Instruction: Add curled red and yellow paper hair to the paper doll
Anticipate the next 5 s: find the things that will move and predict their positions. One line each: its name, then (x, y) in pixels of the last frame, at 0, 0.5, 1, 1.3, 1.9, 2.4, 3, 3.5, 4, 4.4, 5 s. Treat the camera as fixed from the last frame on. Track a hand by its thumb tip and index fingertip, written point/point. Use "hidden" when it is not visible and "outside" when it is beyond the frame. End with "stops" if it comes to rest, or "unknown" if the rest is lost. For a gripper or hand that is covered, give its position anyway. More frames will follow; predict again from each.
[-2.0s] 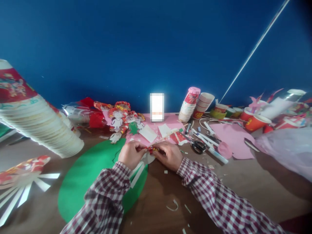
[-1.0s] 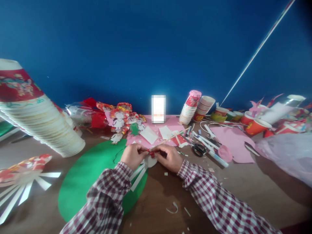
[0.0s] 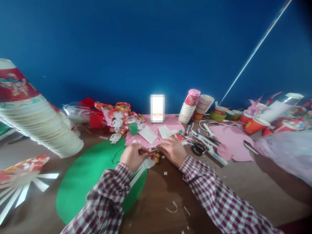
left hand: (149, 154)/(147, 153) (149, 151)/(148, 153) (149, 151)/(149, 152) (150, 151)/(149, 153) (150, 150)/(151, 146) (151, 151)/(151, 149) stops

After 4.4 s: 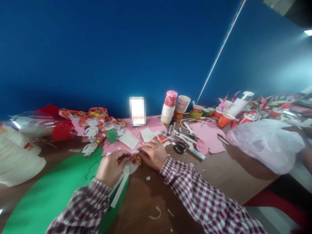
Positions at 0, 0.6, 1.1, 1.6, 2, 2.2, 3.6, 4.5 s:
paper doll head with hair strips: (131, 167) (131, 168) (131, 168) (131, 168) (132, 170) (132, 170) (135, 183) (123, 168)
thin wooden stick: (148, 144) (148, 145) (148, 146) (149, 146) (151, 147) (151, 146) (151, 147) (156, 147)
left hand: (129, 157)/(131, 156) (129, 158)/(131, 157) (129, 158)/(131, 156) (130, 158)/(131, 155) (125, 152)/(127, 151) (113, 150)/(110, 154) (128, 158)/(130, 152) (121, 148)/(121, 150)
right hand: (139, 154)/(139, 151) (140, 154)/(138, 151) (140, 154)/(138, 152) (141, 152)/(140, 152) (146, 146)/(145, 147) (145, 147)/(144, 148) (144, 148)/(138, 146) (145, 147)/(138, 144)

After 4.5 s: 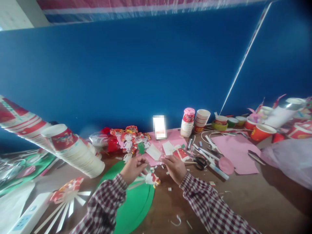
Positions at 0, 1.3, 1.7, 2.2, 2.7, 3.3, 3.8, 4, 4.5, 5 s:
paper doll head with hair strips: (150, 178) (153, 194) (155, 195) (156, 198) (156, 198) (157, 198) (158, 197) (158, 198) (156, 197) (159, 198)
thin wooden stick: (175, 163) (188, 161) (178, 164) (177, 165) (177, 166) stops
left hand: (149, 163)/(148, 164) (156, 170)/(155, 170) (156, 172)/(156, 171) (156, 173)/(156, 172) (156, 171)/(157, 172) (157, 171)/(159, 173) (156, 168)/(157, 176) (157, 168)/(157, 177) (158, 169)/(158, 173) (159, 172)/(159, 171)
right hand: (166, 162)/(160, 159) (172, 156)/(172, 155) (160, 169)/(158, 168) (160, 170)/(158, 169) (160, 170)/(158, 168) (160, 170)/(156, 169) (160, 170)/(158, 171) stops

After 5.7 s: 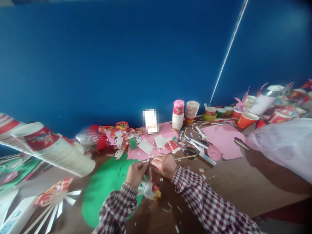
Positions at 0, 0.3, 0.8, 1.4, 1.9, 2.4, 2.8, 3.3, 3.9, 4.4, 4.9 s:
paper doll head with hair strips: (150, 190) (151, 190) (150, 190) (152, 186) (151, 186) (150, 187) (150, 184) (149, 185) (150, 184) (150, 183) (150, 182)
left hand: (149, 163)/(151, 168) (150, 163)/(152, 168) (150, 164)/(151, 164) (150, 164)/(149, 159) (150, 163)/(149, 161) (150, 164)/(149, 161) (150, 163)/(149, 160) (150, 163)/(148, 158) (151, 163)/(147, 158) (152, 166)/(149, 159) (151, 165)/(152, 164)

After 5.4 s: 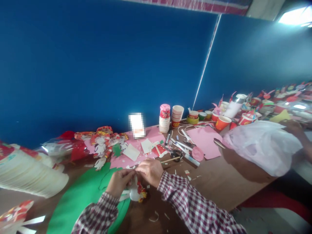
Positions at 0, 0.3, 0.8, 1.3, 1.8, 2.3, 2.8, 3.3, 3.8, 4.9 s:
paper doll head with hair strips: (136, 192) (137, 187) (136, 186) (135, 188) (134, 189) (132, 190) (133, 188) stops
left hand: (137, 172)/(136, 174) (139, 166)/(138, 171) (136, 166)/(135, 173) (135, 166)/(135, 173) (135, 168)/(136, 171) (134, 168)/(134, 174) (135, 169)/(136, 171) (135, 170)/(136, 169) (132, 167)/(133, 164) (133, 169)/(133, 165)

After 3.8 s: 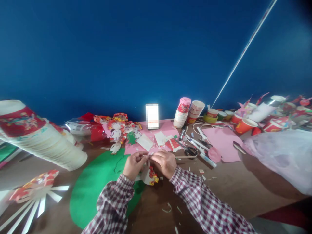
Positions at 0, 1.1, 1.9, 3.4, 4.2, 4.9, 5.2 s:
left hand: (149, 156)/(148, 154) (149, 158)/(148, 154) (149, 162)/(150, 154) (151, 161)/(151, 161) (150, 159)/(149, 155) stops

